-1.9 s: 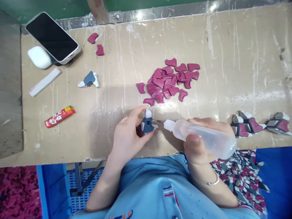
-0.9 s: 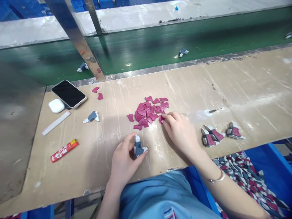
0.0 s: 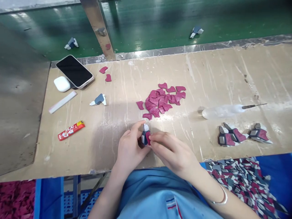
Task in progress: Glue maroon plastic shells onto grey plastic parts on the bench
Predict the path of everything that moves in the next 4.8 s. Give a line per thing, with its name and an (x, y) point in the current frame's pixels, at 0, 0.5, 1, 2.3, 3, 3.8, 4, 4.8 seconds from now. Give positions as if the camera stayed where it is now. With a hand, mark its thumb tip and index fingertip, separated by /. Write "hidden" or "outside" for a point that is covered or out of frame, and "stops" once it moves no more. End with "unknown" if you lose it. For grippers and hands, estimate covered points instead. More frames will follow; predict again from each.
grey and white plastic part: (146, 136) (145, 136) (149, 139) (162, 150) (163, 147) (165, 145) (166, 147) (266, 129)
maroon plastic shell: (148, 138) (147, 137) (146, 139) (161, 156) (163, 152) (163, 146) (164, 149) hidden
left hand: (147, 141)/(145, 123) (148, 141)/(143, 123) (154, 140)/(145, 122) (163, 155)/(155, 141) (165, 150)/(159, 146) (171, 148)/(162, 146) (171, 151)/(159, 146) (162, 81)/(151, 84)
right hand: (154, 145)/(148, 148) (152, 145)/(142, 145) (154, 148)/(159, 140) (160, 154)/(159, 146) (166, 150)/(160, 144) (173, 135)/(159, 145) (173, 144)/(158, 146) (268, 135)/(257, 126)

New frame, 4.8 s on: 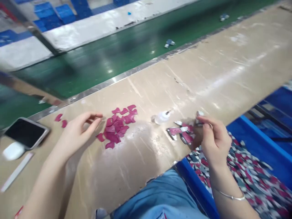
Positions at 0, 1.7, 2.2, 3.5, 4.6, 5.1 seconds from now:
clear glue bottle with needle tip: (162, 117) (162, 117) (162, 117) (162, 117) (138, 163) (136, 167)
bunch of finished maroon and grey parts: (183, 132) (192, 128) (195, 117) hidden hidden hidden
grey and white plastic part: (169, 43) (169, 43) (169, 43) (120, 126) (115, 169) (115, 170)
left hand: (104, 117)/(102, 119) (80, 143)/(83, 142) (106, 108)/(106, 110) (83, 126)/(90, 124) (125, 173)/(116, 145) (124, 172)/(115, 144)
right hand: (201, 125)/(194, 120) (180, 129)/(181, 123) (189, 118)/(187, 118) (217, 145)/(182, 145) (127, 176)/(132, 155) (126, 176)/(129, 157)

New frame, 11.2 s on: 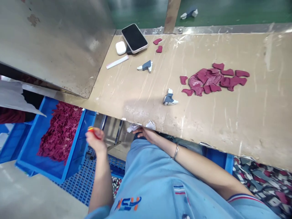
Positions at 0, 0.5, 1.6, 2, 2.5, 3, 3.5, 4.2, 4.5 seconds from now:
clear glue bottle with needle tip: hidden (122, 133) (258, 102) (247, 102) (245, 102) (249, 101) (244, 110) (250, 110) (259, 107)
grey and white plastic part: (169, 99) (169, 99) (188, 107) stops
red candy packet: (93, 131) (115, 93) (120, 79) stops
left hand: (86, 123)/(99, 129) (118, 92)/(114, 93) (191, 116)/(192, 92) (188, 119)/(198, 90) (188, 119)/(200, 90) (187, 119)/(200, 91) (184, 118)/(200, 91) (183, 118)/(199, 91) (187, 119)/(198, 91)

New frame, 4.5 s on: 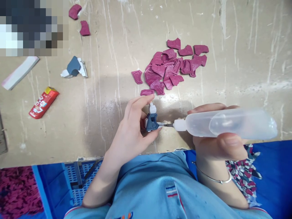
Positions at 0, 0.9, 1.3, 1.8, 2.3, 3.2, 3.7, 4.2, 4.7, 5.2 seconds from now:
clear glue bottle with needle tip: (228, 124) (224, 114) (241, 104) outside (290, 94) stops
maroon plastic shell: hidden hidden hidden hidden hidden (153, 133) (157, 132) (152, 122) (150, 125) (148, 126)
left hand: (155, 129)/(157, 98) (155, 130)/(159, 101) (153, 129)/(157, 100) (148, 124)/(151, 100) (148, 124)/(148, 102) (153, 125)/(149, 96) (153, 125)/(150, 97) (148, 125)/(151, 98) (153, 131)/(150, 102) (160, 132)/(149, 106)
right hand: (217, 133)/(200, 117) (215, 123)/(195, 110) (254, 98)/(227, 100) (285, 82)/(290, 76) outside/(277, 97) (165, 133)/(154, 136) (165, 138)/(149, 131) (154, 129)/(143, 123) (155, 129)/(145, 128) (154, 135)/(148, 125)

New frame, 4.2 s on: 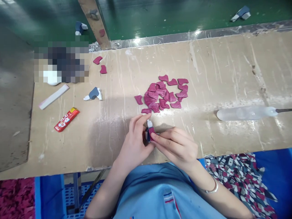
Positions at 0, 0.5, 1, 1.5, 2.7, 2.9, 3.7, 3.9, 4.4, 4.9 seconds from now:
grey and white plastic part: (150, 132) (150, 133) (150, 135) (150, 134) (163, 138) (165, 137) (163, 136) (164, 134) (163, 135) (169, 134)
maroon plastic shell: (152, 133) (150, 136) (149, 136) (148, 135) (162, 143) (163, 143) (163, 141) (164, 139) (162, 138) (167, 136)
left hand: (149, 137)/(151, 115) (153, 142)/(150, 118) (157, 140)/(148, 121) (155, 138)/(152, 119) (161, 141)/(142, 131) (163, 141)/(143, 136) (164, 138)/(138, 140) (167, 137)/(137, 138) (170, 137)/(147, 134) (186, 142)/(153, 134)
right hand: (154, 139)/(144, 134) (154, 139)/(146, 139) (153, 144)/(148, 136) (152, 143)/(148, 138) (162, 141)/(172, 128) (163, 140)/(180, 133) (167, 140)/(179, 131) (168, 145)/(176, 126) (163, 134)/(168, 122) (168, 134)/(170, 124)

